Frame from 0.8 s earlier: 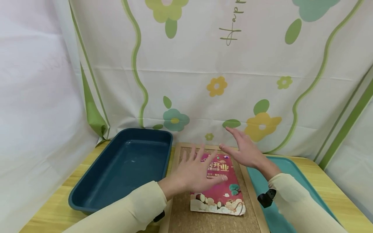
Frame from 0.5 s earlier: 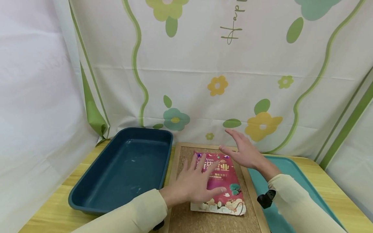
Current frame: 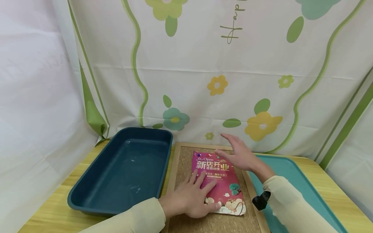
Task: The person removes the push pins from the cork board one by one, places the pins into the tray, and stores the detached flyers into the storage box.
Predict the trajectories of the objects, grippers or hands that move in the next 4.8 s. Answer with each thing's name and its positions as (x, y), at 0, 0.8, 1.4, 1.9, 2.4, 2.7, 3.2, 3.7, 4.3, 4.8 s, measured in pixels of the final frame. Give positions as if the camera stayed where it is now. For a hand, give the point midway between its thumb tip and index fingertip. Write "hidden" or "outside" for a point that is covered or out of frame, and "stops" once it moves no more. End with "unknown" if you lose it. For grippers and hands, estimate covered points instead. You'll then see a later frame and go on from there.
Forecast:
left hand: (219, 196) (218, 206) (217, 207) (216, 208) (214, 208) stops
right hand: (219, 144) (211, 141) (206, 136) (204, 142) (201, 151) (199, 155) stops

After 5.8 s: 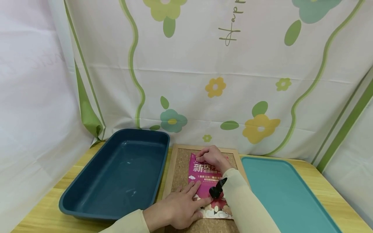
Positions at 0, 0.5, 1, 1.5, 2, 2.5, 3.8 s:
blue push pin: (196, 158) (196, 157) (198, 154) (209, 150) (223, 151) (240, 156) (258, 167)
right hand: (196, 159) (196, 158) (199, 153) (209, 149) (223, 150) (240, 155) (260, 168)

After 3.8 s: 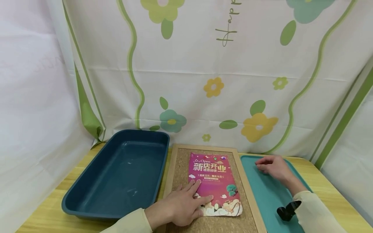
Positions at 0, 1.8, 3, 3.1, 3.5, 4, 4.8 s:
right hand: (259, 166) (258, 167) (258, 167) (258, 167) (258, 166) (256, 160) (236, 146)

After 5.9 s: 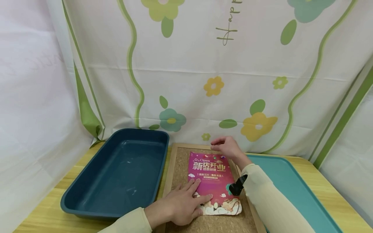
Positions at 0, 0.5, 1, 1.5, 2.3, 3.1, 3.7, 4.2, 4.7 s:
right hand: (212, 146) (207, 151) (204, 154) (204, 156) stops

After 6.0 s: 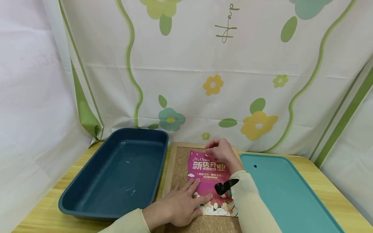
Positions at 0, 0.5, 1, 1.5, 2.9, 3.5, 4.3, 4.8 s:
red push pin: (205, 151) (213, 147) (220, 144) (234, 148) (256, 162) stops
right hand: (207, 150) (214, 146) (221, 144) (234, 148) (258, 161) stops

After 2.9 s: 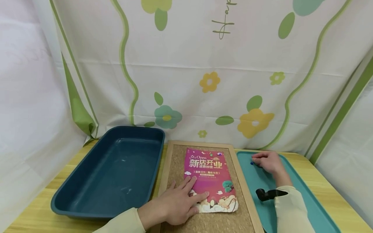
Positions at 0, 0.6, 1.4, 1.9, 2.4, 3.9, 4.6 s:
right hand: (255, 158) (256, 161) (255, 160) (255, 160) (255, 157) (223, 143) (218, 146)

